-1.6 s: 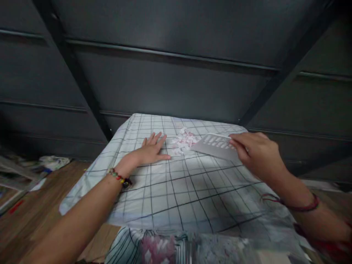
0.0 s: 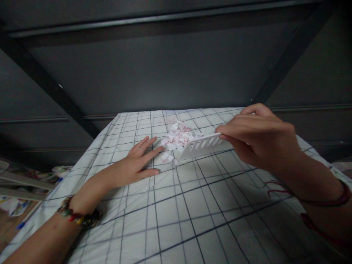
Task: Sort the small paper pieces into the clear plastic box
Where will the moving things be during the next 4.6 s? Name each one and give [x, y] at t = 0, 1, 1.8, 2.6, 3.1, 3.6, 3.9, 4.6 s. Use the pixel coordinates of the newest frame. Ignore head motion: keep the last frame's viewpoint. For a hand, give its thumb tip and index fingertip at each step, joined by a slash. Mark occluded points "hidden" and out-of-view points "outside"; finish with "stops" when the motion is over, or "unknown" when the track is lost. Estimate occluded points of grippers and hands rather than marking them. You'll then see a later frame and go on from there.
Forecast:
white slotted plastic divider: [205, 147] [198, 150] [200, 141] [179, 154] [178, 162] [194, 179] [191, 206] hidden
left hand: [157, 172]/[163, 149] [160, 171]/[169, 164] [157, 162]/[162, 151] [146, 155]/[148, 140] [148, 158]/[148, 143] [146, 184]/[146, 145] [147, 182]/[144, 146] [105, 237]/[119, 183]
right hand: [224, 131]/[221, 143] [222, 135]/[212, 142] [222, 132]/[214, 138] [206, 146]/[194, 151] [204, 152]/[197, 159] [226, 165]/[218, 167] [232, 209]/[218, 209] unknown

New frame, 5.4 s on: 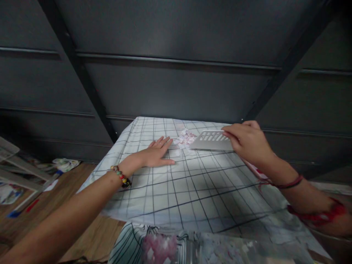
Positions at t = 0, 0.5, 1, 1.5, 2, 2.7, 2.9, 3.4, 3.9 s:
white slotted plastic divider: [213, 141] [197, 144] [209, 138] [208, 140] [210, 139] [210, 144] [203, 145] [205, 146] [206, 150]
right hand: [225, 132]/[220, 134] [210, 136]/[204, 141] [223, 131]/[217, 134] [221, 133]/[216, 137] [222, 133]/[218, 137] [220, 136]/[218, 140] [217, 138]/[213, 142] [216, 138]/[214, 143] [219, 140]/[217, 148]

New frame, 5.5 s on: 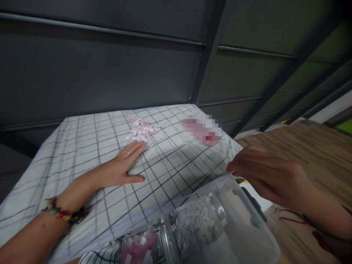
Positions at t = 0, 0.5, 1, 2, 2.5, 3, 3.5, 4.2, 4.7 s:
white slotted plastic divider: [212, 186] [152, 131] [139, 131] [150, 132] [143, 137] [134, 146] [132, 166] [132, 191] outside
pile of pink and white paper pieces: [142, 131] [133, 133] [133, 128] [140, 134] stops
right hand: [242, 173]/[227, 175] [162, 120]/[159, 125] [151, 121]/[147, 125] [160, 122]/[161, 127] [155, 127]/[152, 132] [147, 136]/[146, 142] [149, 150]/[144, 155] [152, 178]/[142, 183] [153, 240]/[127, 259]

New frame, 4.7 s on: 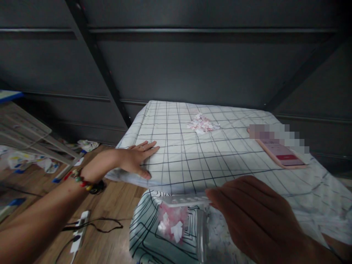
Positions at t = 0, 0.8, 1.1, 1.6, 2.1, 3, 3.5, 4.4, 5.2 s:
white slotted plastic divider: [188, 200] [219, 119] [222, 123] [219, 122] [218, 123] [222, 123] [222, 127] [212, 131] [232, 151]
pile of pink and white paper pieces: [202, 125] [197, 120] [200, 121] [202, 119] [202, 119] [206, 121] stops
small bunch of white paper pieces: hidden [200, 131] [202, 136] [201, 136] [203, 141] [203, 141] [203, 145] [201, 152] [218, 168]
left hand: [149, 180]/[158, 147] [194, 137]/[185, 120] [193, 138]/[184, 121] stops
right hand: [234, 202]/[209, 201] [230, 110]/[225, 112] [234, 113]/[228, 117] [237, 114]/[231, 119] [236, 116]/[228, 120] [240, 116]/[233, 120] [237, 119]/[233, 123] [228, 123]/[226, 130] [247, 132]/[241, 140]

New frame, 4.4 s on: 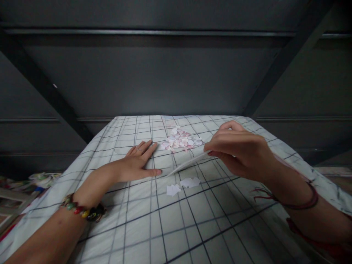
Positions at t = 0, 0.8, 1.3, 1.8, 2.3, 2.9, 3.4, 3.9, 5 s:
white slotted plastic divider: [190, 163] [225, 201] [245, 229] hidden hidden [181, 132] [188, 138] [206, 137] [203, 140]
pile of pink and white paper pieces: [179, 141] [179, 141] [179, 141] [179, 141] [179, 141] [179, 141] [168, 139] [176, 139] [175, 139]
small bunch of white paper pieces: [183, 186] [208, 215] [215, 220] hidden hidden hidden hidden hidden hidden
left hand: [162, 171]/[156, 145] [169, 199]/[180, 155] [176, 204]/[188, 174] [180, 204]/[191, 176] [181, 201]/[190, 174] [164, 162]/[154, 141] [163, 162]/[153, 144] [163, 163]/[155, 144] unknown
right hand: [210, 148]/[209, 158] [242, 165]/[235, 177] [321, 232]/[284, 229] unknown

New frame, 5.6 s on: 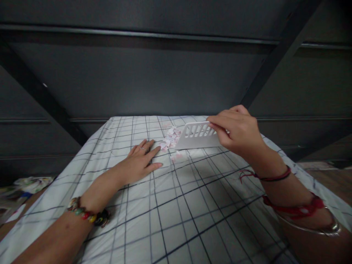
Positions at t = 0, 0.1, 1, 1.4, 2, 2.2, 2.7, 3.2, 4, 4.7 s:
white slotted plastic divider: [199, 136] [198, 137] [194, 140] [194, 140] [202, 134] [201, 141] [193, 139] [189, 157] [161, 254] hidden
small bunch of pink paper pieces: [177, 156] [177, 156] [177, 156] [177, 156] [177, 156] [177, 158] [173, 163] [167, 176] outside hidden
right hand: [210, 124]/[203, 126] [211, 126]/[203, 129] [210, 126]/[198, 131] [211, 126]/[199, 130] [215, 123]/[207, 125] [215, 125]/[206, 132] [205, 127]/[198, 131] [206, 149]/[197, 152] [196, 245]/[188, 241] unknown

